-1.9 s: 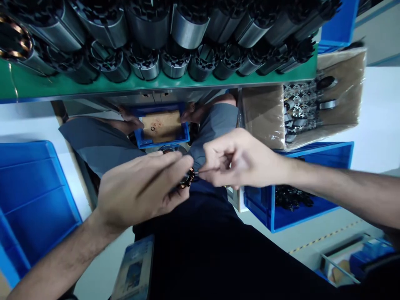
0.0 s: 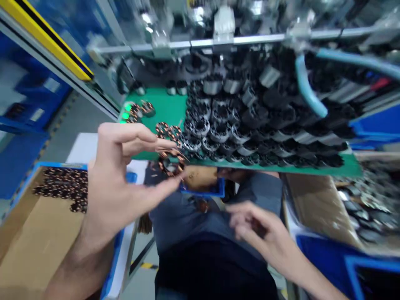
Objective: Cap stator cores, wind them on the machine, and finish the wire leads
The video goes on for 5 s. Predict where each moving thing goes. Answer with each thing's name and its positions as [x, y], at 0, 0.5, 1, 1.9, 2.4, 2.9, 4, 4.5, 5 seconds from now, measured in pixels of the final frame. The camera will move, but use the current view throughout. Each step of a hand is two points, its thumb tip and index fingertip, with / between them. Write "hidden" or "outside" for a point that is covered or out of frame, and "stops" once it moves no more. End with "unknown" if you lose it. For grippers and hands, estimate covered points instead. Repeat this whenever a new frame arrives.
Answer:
copper-wound stator core: [171, 163] [236, 205] [239, 203] [240, 217] [226, 217] [214, 213] [217, 212] [229, 226] [230, 220]
right hand: [229, 226]/[223, 216] [231, 206]/[222, 185] [233, 204]/[228, 181] [236, 226]/[227, 185] [221, 226]/[216, 187] [237, 211]/[243, 199] [220, 208]/[223, 207] [234, 222]/[244, 231] [242, 237]/[242, 237]

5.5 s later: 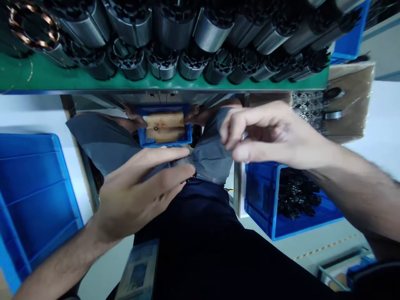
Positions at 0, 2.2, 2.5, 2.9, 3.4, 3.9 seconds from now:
copper-wound stator core: [184, 173] outside stops
copper-wound stator core: hidden hidden [157, 135] [204, 124] [190, 145] [188, 146]
left hand: [184, 175]/[194, 174] [147, 161]/[124, 131] [140, 170]/[136, 142] [160, 149]/[162, 151] [160, 137]/[157, 144] [157, 142]/[155, 150]
right hand: [210, 169]/[223, 161] [165, 159]/[150, 104] [168, 155]/[156, 122] [200, 141]/[195, 108] [196, 170]/[177, 123] [189, 169]/[182, 121]

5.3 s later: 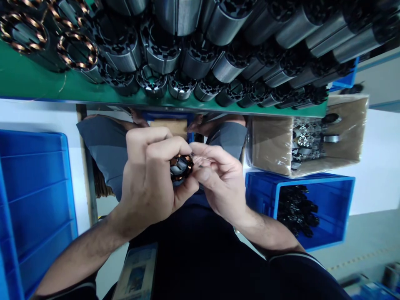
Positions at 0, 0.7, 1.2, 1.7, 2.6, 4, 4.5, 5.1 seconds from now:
copper-wound stator core: [181, 167] [196, 165] [192, 184] [189, 184] [196, 181] outside stops
left hand: [203, 167]/[192, 147] [182, 155]/[184, 169] [201, 194]/[207, 175] [192, 193]/[199, 177] [189, 182]/[206, 191] unknown
right hand: [190, 168]/[188, 155] [201, 178]/[213, 177] [221, 194]/[220, 183] [195, 206]/[235, 203] [226, 193]/[230, 191] unknown

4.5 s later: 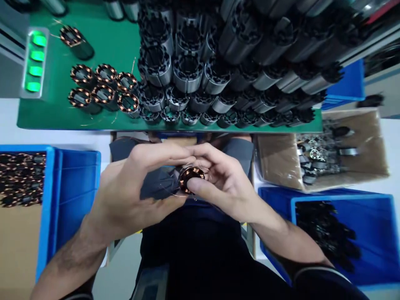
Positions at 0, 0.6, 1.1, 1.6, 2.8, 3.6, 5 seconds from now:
copper-wound stator core: [191, 179] [229, 156] [225, 168] [210, 176] [192, 171] [193, 180] [201, 191]
left hand: [194, 189]/[199, 161] [178, 171]/[181, 176] [194, 163]/[190, 170] [197, 168]/[196, 174] [204, 172]/[198, 158] [204, 173]/[204, 169] [203, 192]/[210, 191]
right hand: [179, 192]/[172, 148] [232, 154]/[215, 139] [222, 173]/[208, 141] [206, 189]/[203, 148] [202, 182]/[205, 174] [199, 178]/[203, 175] [226, 204]/[236, 194]

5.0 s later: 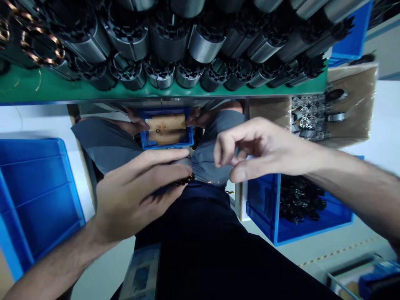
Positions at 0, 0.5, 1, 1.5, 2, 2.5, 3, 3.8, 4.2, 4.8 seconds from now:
copper-wound stator core: [181, 177] [172, 172] [174, 185] outside outside stops
copper-wound stator core: outside outside outside outside outside [164, 164] [201, 134] [206, 144] [186, 154] [178, 166]
left hand: [185, 177]/[191, 175] [180, 179]/[184, 164] [194, 189]/[191, 178] outside outside [169, 175]/[148, 133] [157, 163]/[158, 159] [165, 144]/[167, 148] [171, 145]/[172, 157] [193, 179]/[178, 118]
right hand: [210, 191]/[224, 175] [206, 188]/[240, 173] [198, 188]/[220, 188] [196, 180]/[194, 186] [202, 191]/[191, 194] [142, 196]/[133, 117] [193, 138]/[185, 113] [197, 161]/[195, 114] [176, 183]/[181, 123] [168, 183]/[164, 126]

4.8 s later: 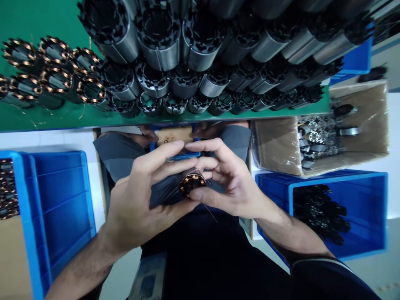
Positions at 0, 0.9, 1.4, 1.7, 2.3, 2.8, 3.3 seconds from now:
copper-wound stator core: [193, 184] [178, 176] [185, 181] [185, 184] [194, 195] [195, 193] [198, 198]
left hand: [204, 195]/[195, 146] [197, 178]/[182, 161] [196, 175]/[189, 167] [190, 169]/[195, 175] [203, 199]/[206, 187] [198, 197]/[202, 185] [195, 202]/[213, 202]
right hand: [183, 199]/[180, 147] [192, 188]/[198, 181] [186, 174]/[189, 175] [195, 186]/[198, 187] [220, 203]/[221, 191] [204, 206]/[238, 203] [204, 215]/[222, 209]

